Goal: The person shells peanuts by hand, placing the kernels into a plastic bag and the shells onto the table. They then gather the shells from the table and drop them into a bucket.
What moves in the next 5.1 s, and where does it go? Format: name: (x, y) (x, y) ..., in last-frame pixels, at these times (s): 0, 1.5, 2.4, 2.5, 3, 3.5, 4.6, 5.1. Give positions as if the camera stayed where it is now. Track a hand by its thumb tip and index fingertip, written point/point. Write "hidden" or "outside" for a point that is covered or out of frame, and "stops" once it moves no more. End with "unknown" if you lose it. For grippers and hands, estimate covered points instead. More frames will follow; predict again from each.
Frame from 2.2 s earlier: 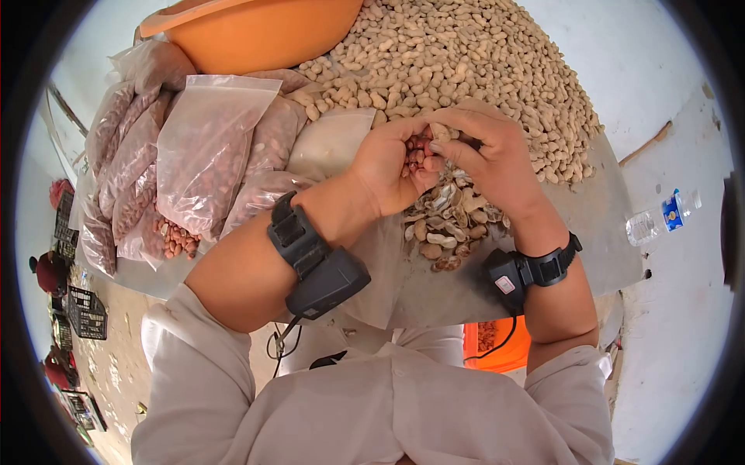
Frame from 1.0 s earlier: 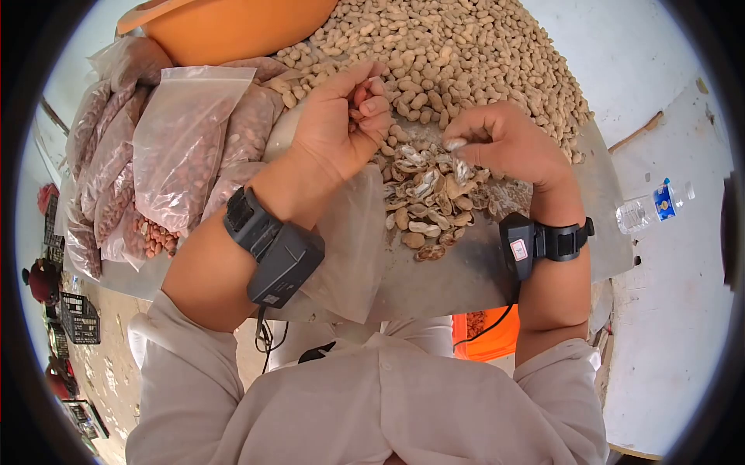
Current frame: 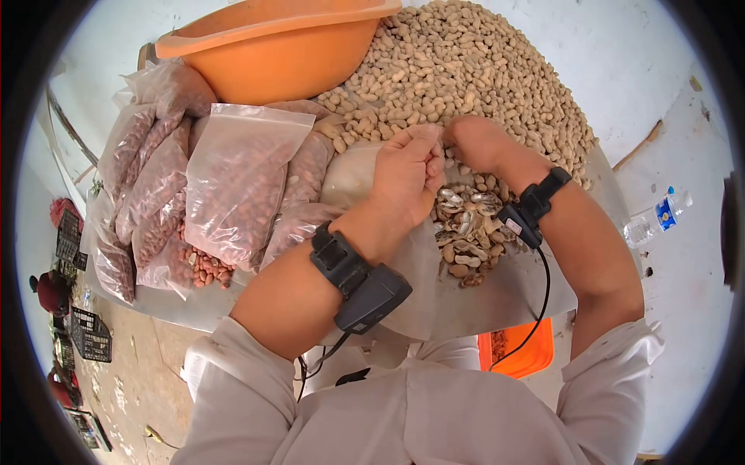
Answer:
handful of red peanut kernels: hidden hidden hidden hidden (443, 175) (443, 182) hidden (492, 211)
peanut pod: hidden (469, 157) (478, 144) (474, 144) (460, 158) (476, 149) hidden hidden
left hand: (434, 127)/(434, 133) (473, 158)/(470, 155) (459, 139)/(467, 140) (454, 139)/(464, 136) (446, 148)/(452, 159) (456, 159)/(464, 159) (502, 156)/(504, 155) (528, 178)/(532, 172)
right hand: (458, 151)/(454, 144) (479, 161)/(468, 141) (478, 156)/(474, 133) (476, 161)/(472, 140) (467, 165)/(467, 148) (490, 153)/(485, 140) (512, 164)/(478, 144) (494, 174)/(482, 173)

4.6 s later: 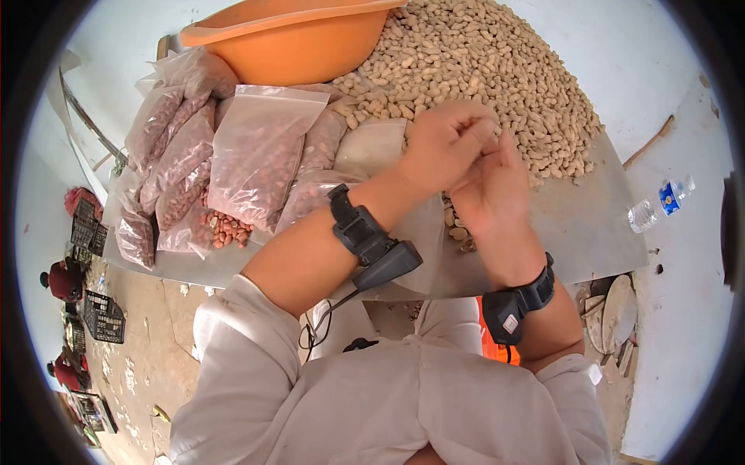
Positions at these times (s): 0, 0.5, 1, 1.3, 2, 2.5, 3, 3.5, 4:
clear plastic bag with some kernels: (410, 227) (410, 227) (410, 227) (410, 227) (375, 230) (323, 205) (343, 202) (370, 211) (395, 219)
handful of red peanut kernels: hidden (485, 174) (476, 178) (504, 185) (467, 205) (345, 151) hidden hidden hidden
large handful of peanut shells: (455, 228) (455, 228) (455, 228) (455, 228) (455, 228) (455, 228) (455, 228) (486, 229) (475, 218)
left hand: (487, 120)/(491, 121) (509, 136)/(518, 136) (495, 99)/(503, 95) (468, 214)/(469, 202) (426, 195)/(429, 192) (316, 116)/(324, 115) (322, 121)/(338, 121) (512, 201)/(516, 190) (429, 141)/(430, 141)
right hand: (501, 131)/(469, 114) (489, 145)/(477, 141) (501, 159)/(481, 147) (528, 171)/(512, 157) (497, 181)/(472, 175) (367, 82)/(330, 111) (411, 117)/(387, 110) (468, 236)/(473, 182) (459, 235)/(461, 200)

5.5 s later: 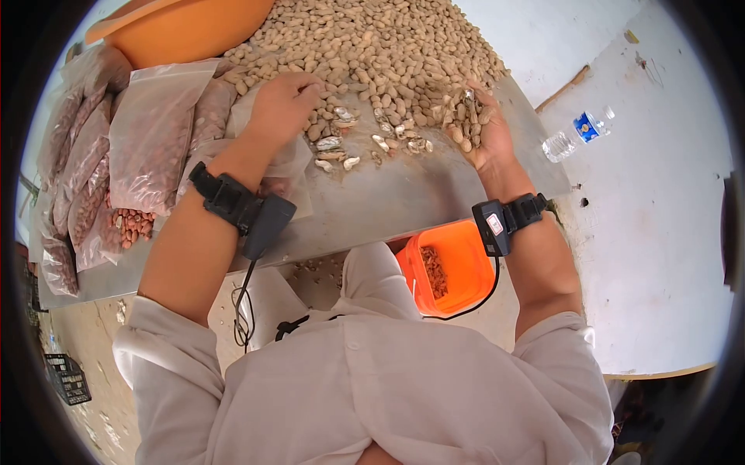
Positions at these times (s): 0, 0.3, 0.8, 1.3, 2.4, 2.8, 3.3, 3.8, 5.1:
large handful of peanut shells: (463, 120) (514, 154) (517, 267) hidden hidden hidden hidden hidden hidden
small handful of peanut shells: (355, 142) (355, 142) (355, 142) (355, 142) (366, 143) (359, 144) (367, 151) (372, 146) (376, 146)
left hand: (316, 87)/(318, 86) (314, 89)/(315, 85) (312, 85)/(315, 81) (312, 85)/(313, 81) (331, 127)/(356, 122) (313, 133)/(329, 127) (306, 125)/(315, 121) (313, 155)/(320, 138) (336, 158)/(334, 151)
right hand: (478, 92)/(464, 82) (531, 132)/(517, 121) (529, 251)/(516, 253) (510, 249)/(508, 250) (428, 132)/(402, 123) (410, 129)/(383, 123) (394, 147)/(359, 148) (405, 134)/(372, 130) (428, 130)/(406, 119)

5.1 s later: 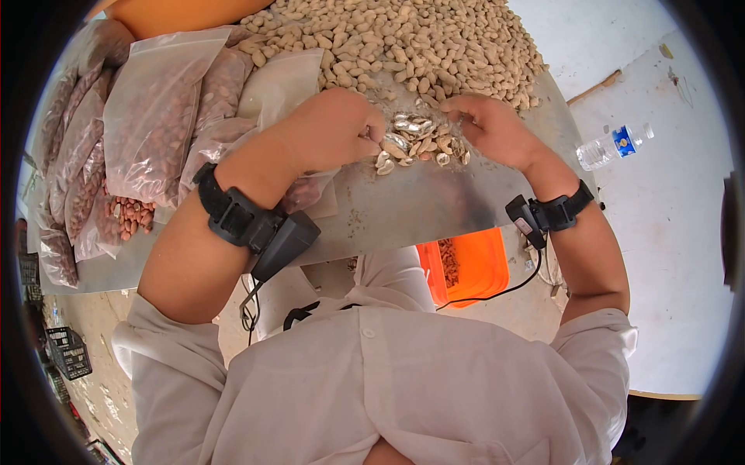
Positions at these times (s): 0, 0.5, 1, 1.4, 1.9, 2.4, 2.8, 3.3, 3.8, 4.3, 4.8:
small handful of peanut shells: (417, 139) (406, 139) (419, 147) (418, 154) (444, 154) (590, 203) (534, 253) hidden hidden hidden hidden
peanut shell and skin scraps: hidden hidden hidden hidden hidden (469, 157) (469, 157) (469, 157) (463, 151) (434, 142) (406, 144)
left hand: (369, 149)/(367, 140) (365, 121)/(361, 117) (362, 103)/(355, 98) (364, 101)/(355, 97) (363, 101)/(355, 97) (364, 102)/(356, 100) (365, 103)/(357, 103) (368, 103)/(355, 101) (357, 102)/(349, 102) (357, 104)/(348, 100) (356, 105)/(348, 107)
right hand: (473, 126)/(449, 110) (415, 156)/(411, 118) (404, 160)/(405, 135) (408, 170)/(404, 131) (437, 156)/(433, 144) (581, 193)/(584, 189) (530, 250)/(536, 246) (562, 212)/(564, 207) (469, 180)/(462, 131) (424, 161)/(424, 131) (400, 153)/(405, 131)

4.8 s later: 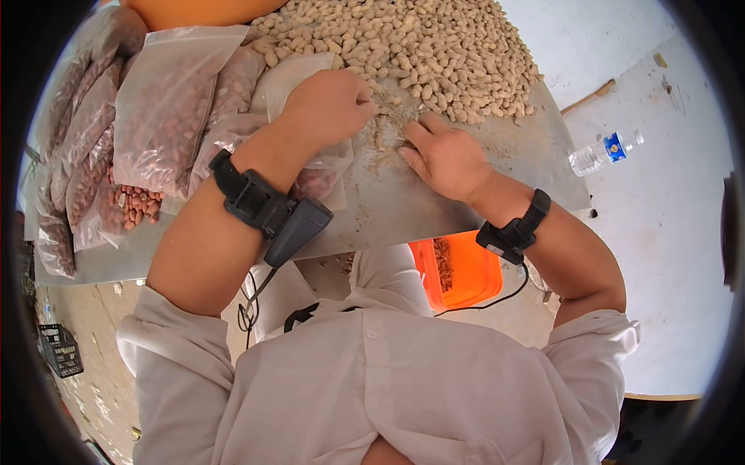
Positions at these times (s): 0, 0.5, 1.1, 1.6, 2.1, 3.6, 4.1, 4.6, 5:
peanut shell and skin scraps: (412, 145) (411, 143) (426, 158) (431, 162) (497, 180) (500, 183) (538, 214) hidden hidden
left hand: (366, 107)/(358, 109) (369, 108)/(359, 105) (371, 109)/(358, 106) (370, 108)/(359, 112) (372, 108)/(361, 110) (367, 110)/(356, 108) (373, 107)/(361, 109) (378, 105)/(370, 105) (443, 31)/(447, 28)
right hand: (406, 154)/(410, 134) (406, 151)/(403, 129) (421, 167)/(425, 144) (431, 168)/(439, 159) (518, 167)/(522, 161) (497, 193)/(493, 184) (531, 218)/(534, 212) (524, 262)/(527, 257) (553, 231)/(554, 213)

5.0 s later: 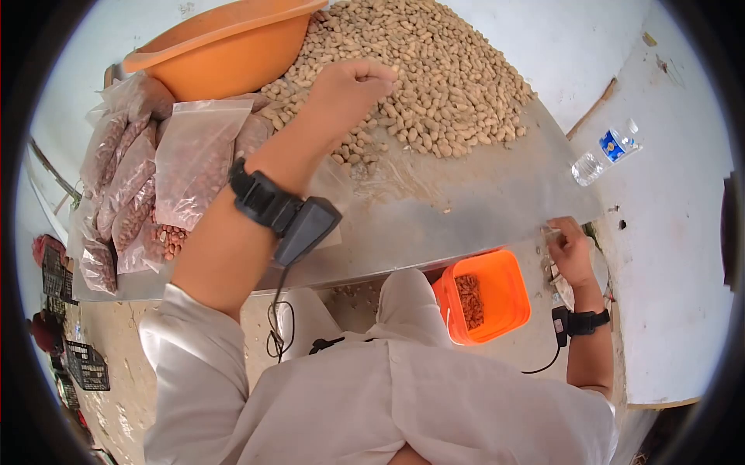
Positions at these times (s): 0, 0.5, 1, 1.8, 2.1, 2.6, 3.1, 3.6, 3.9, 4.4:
bunch of unshelled peanuts: (448, 128) (448, 128) (433, 127) (362, 96) (374, 109) (399, 102) (399, 113) (406, 126) (396, 125) (396, 125)
left hand: (388, 83)/(394, 79) (343, 99)/(346, 92) (350, 103)/(354, 96) (363, 155)/(363, 142) (356, 140)/(354, 133) (371, 154)/(375, 141) (364, 149)/(371, 139) (393, 199)/(409, 184) (379, 184)/(384, 174) (386, 174)/(393, 159)
right hand: (553, 246)/(550, 227) (546, 261)/(543, 254) (463, 135)/(439, 109) (380, 85)/(348, 78) (391, 105)/(365, 103) (417, 70)/(393, 64) (404, 82)/(389, 81) (422, 108)/(417, 102) (433, 158)/(433, 153) (422, 161)/(425, 154)

